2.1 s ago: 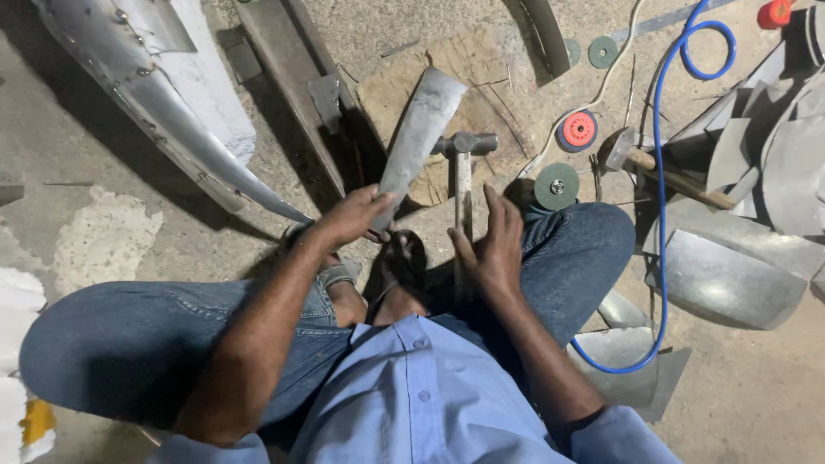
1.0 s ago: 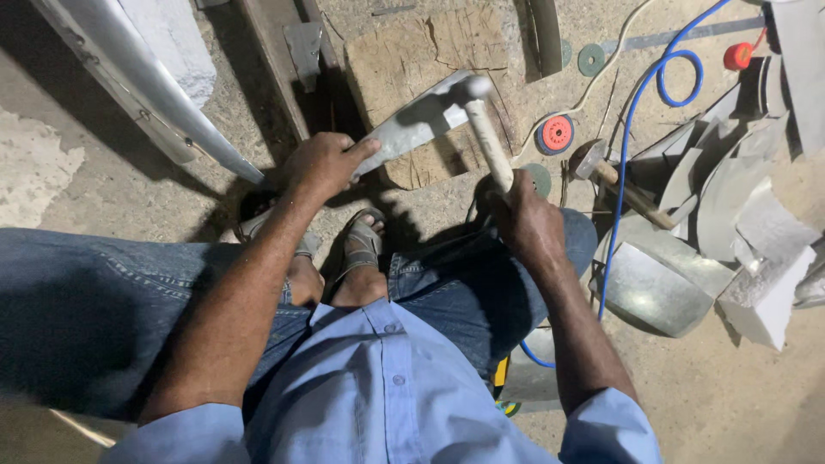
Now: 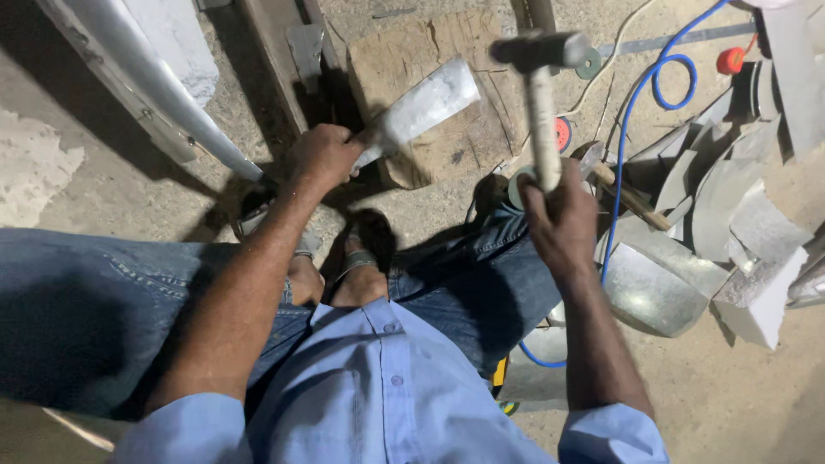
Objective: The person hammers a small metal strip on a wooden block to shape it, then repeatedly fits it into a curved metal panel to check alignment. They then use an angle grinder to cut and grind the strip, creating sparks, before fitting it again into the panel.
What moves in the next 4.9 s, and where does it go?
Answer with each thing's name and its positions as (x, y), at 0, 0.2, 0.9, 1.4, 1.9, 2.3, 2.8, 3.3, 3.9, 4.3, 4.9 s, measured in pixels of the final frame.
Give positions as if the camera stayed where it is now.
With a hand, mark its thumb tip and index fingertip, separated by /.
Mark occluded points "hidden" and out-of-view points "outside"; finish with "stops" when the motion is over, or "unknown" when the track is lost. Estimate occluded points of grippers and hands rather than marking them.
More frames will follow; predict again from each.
tapered sheet metal strip: (416, 112) (430, 112) (400, 132) (399, 134) (393, 133) (403, 124) (399, 123) (404, 118) (413, 113) (411, 105) (376, 102)
ball-peen hammer with white handle: (541, 103) (707, 140) (494, 125) (535, 100) (519, 130) (574, 148) (505, 138) (469, 140) (506, 134) (477, 160) (465, 176)
left hand: (378, 131)/(353, 157) (391, 135)/(376, 161) (367, 149)/(336, 174) (363, 147)/(331, 171) (353, 150)/(323, 175) (361, 146)/(333, 169) (359, 142)/(330, 166) (371, 133)/(337, 160) (380, 126)/(348, 156) (378, 122)/(351, 138) (339, 165)/(353, 193)
right hand: (526, 185)/(544, 172) (593, 201)/(615, 195) (515, 173)/(539, 166) (517, 164)/(528, 164) (500, 171)/(514, 169) (528, 198)/(535, 194) (508, 184)/(529, 178) (489, 186)/(512, 181) (491, 197)/(504, 187) (464, 217)/(465, 220) (388, 165)/(390, 130)

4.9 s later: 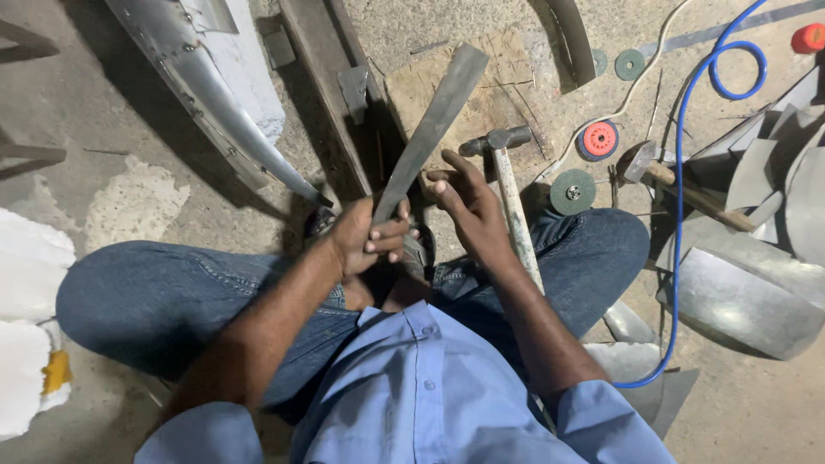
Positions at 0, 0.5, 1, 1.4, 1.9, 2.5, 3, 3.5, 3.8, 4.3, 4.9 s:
tapered sheet metal strip: (429, 130) (428, 122) (397, 121) (321, 111) (288, 122) (274, 112) (275, 114) (275, 107) (274, 105) (277, 107) (282, 114)
left hand: (395, 189)/(407, 214) (374, 181)/(391, 198) (394, 229)/(359, 180) (342, 273)/(328, 255) (334, 268)/(330, 259) (331, 278)/(329, 248) (332, 276)/(328, 251) (332, 281)/(326, 247) (330, 273)/(327, 246) (329, 278)/(326, 250) (333, 270)/(330, 239)
right hand: (438, 187)/(441, 155) (420, 186)/(422, 154) (407, 164)/(409, 123) (333, 135)/(334, 111) (289, 152)/(301, 119) (266, 149)/(288, 101) (267, 147)/(289, 102) (268, 143)/(289, 97) (267, 142)/(288, 94) (273, 144)/(291, 95) (289, 142)/(293, 98)

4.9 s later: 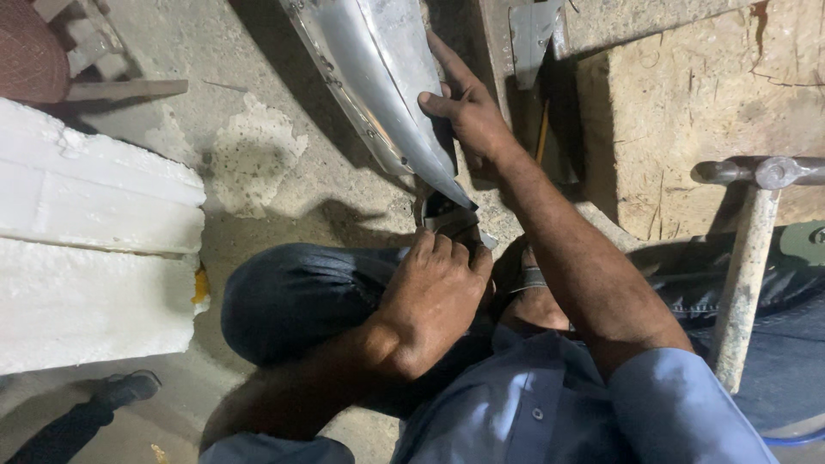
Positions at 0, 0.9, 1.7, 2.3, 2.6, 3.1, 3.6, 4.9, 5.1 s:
left hand: (468, 290)/(467, 251) (464, 297)/(466, 255) (460, 304)/(465, 251) (469, 297)/(467, 252) (467, 299)/(465, 254) (468, 289)/(466, 251) (470, 293)/(466, 241) (382, 42)/outside (385, 49)/outside
right hand: (418, 99)/(429, 34) (416, 102)/(427, 37) (416, 100)/(429, 32) (421, 101)/(433, 35) (418, 101)/(431, 33) (415, 99)/(429, 32) (412, 98)/(424, 28) (404, 107)/(428, 16) (406, 110)/(424, 21)

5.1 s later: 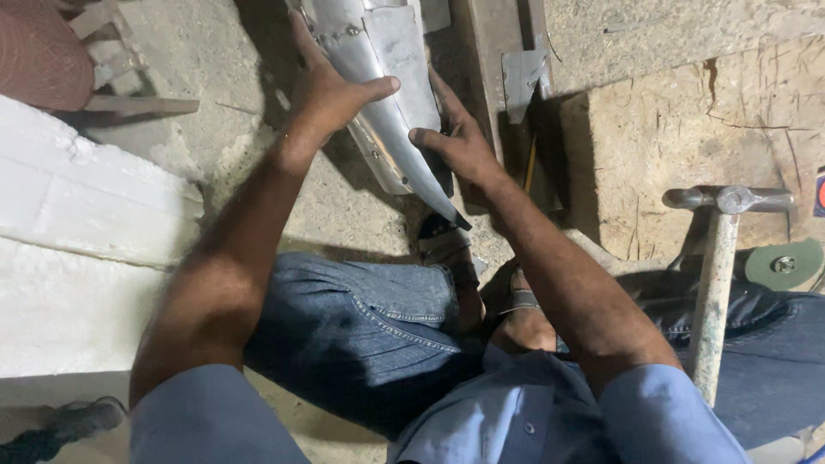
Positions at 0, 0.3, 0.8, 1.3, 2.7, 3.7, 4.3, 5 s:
tapered sheet metal strip: (412, 90) (411, 89) (412, 92) (416, 97) (638, 138) (621, 151) (675, 138) (667, 129)
ball-peen hammer with white handle: (718, 271) (718, 271) (718, 271) (718, 271) outside (801, 158) outside outside
left hand: (389, 84)/(289, 14) (385, 83)/(290, 25) (385, 85)/(283, 18) (383, 87)/(290, 31) (593, 153)/(551, 160) (568, 174)/(516, 183) (621, 152)/(564, 157) (614, 141)/(558, 141)
right hand: (405, 135)/(425, 61) (404, 135)/(426, 68) (403, 136)/(427, 70) (416, 144)/(431, 73) (797, 277)/(805, 287) (775, 244)/(822, 242) outside (801, 277)/outside

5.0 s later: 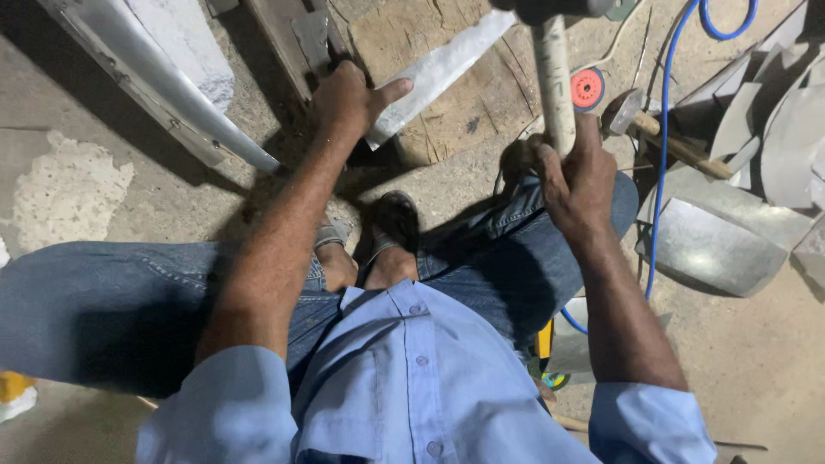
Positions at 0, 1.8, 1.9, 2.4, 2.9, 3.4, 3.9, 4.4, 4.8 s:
tapered sheet metal strip: (441, 71) (222, 68) (220, 72) (219, 87) (201, 75) (192, 71) (191, 67) (196, 71) (197, 71)
ball-peen hammer with white handle: (552, 58) (478, 115) stops
left hand: (406, 89)/(364, 100) (121, 6)/(103, 2) (143, 22)/(122, 20) (145, 42)/(136, 41) (138, 33)/outside (141, 42)/outside (141, 38)/outside stops
right hand: (541, 149)/(559, 138) (237, 103)/(239, 61) (227, 102)/(229, 55) (222, 110)/(228, 64) (218, 110)/(225, 66) (195, 105)/(211, 58) (202, 112)/(218, 64) (213, 122)/(219, 62) (227, 124)/(222, 62)

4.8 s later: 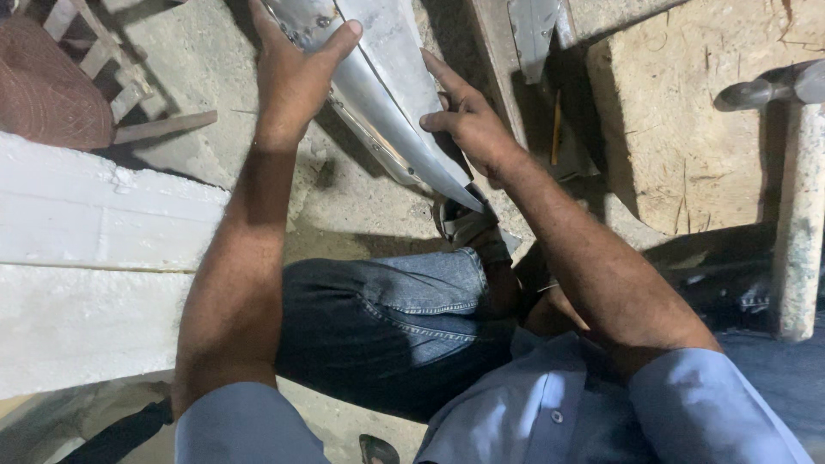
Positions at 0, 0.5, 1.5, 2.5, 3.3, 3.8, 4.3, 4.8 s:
tapered sheet metal strip: (400, 64) (399, 65) (409, 57) (617, 62) (617, 76) (597, 83) (631, 83) (611, 73)
ball-peen hammer with white handle: (802, 178) (802, 178) (802, 178) (796, 131) (824, 190) outside outside (824, 131)
left hand: (350, 34)/outside (352, 34)/outside (341, 24)/outside (582, 25)/(575, 55) (602, 12)/(586, 13) (588, 18)/(576, 14) (634, 2)/outside (580, 8)/(558, 33)
right hand: (421, 125)/(424, 50) (415, 128)/(424, 54) (418, 130)/(436, 47) (750, 243)/(757, 223) (782, 236)/(821, 217) (801, 218)/outside (801, 216)/outside (814, 217)/outside

